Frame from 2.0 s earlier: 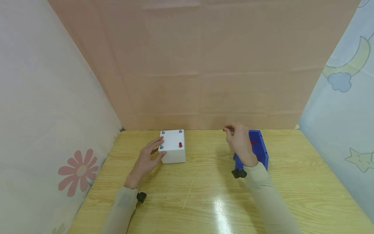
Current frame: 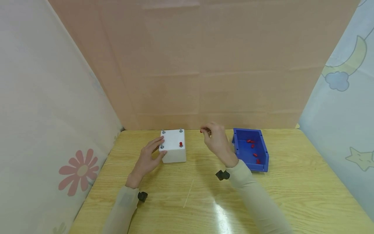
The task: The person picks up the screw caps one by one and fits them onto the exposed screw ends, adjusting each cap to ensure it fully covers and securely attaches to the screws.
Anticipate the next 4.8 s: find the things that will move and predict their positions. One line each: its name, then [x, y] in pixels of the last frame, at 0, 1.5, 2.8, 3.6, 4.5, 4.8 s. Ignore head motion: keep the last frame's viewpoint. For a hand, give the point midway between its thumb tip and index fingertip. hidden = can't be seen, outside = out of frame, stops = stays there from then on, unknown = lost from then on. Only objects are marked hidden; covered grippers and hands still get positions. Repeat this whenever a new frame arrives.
small red screw cap: [201, 131] [193, 133] [185, 135] [181, 136] [178, 136] [177, 136]
right hand: [204, 131] [195, 132] [187, 135] [183, 135] [180, 136] [179, 136]

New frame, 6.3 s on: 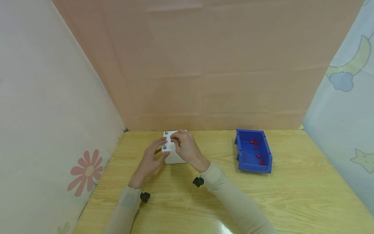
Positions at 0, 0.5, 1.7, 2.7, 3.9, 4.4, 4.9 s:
small red screw cap: [172, 140] [170, 141] [166, 143] [164, 144] stops
right hand: [173, 140] [171, 141] [166, 143] [165, 144] stops

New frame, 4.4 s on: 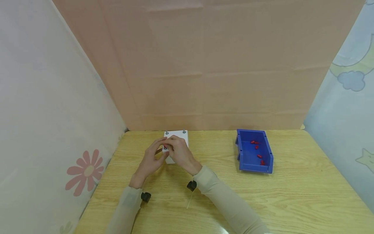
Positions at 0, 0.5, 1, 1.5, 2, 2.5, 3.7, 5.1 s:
right hand: [165, 145] [165, 146] [165, 146] [169, 146] [178, 145] [189, 143] [209, 141] [229, 141]

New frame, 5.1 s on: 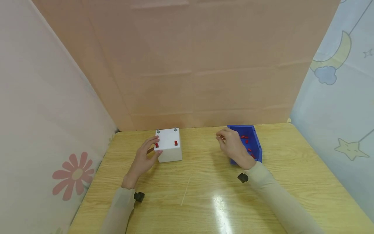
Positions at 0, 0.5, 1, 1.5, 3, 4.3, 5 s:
right hand: [220, 137] [227, 137] [231, 137] [234, 138] [241, 138] [246, 144] [245, 144]

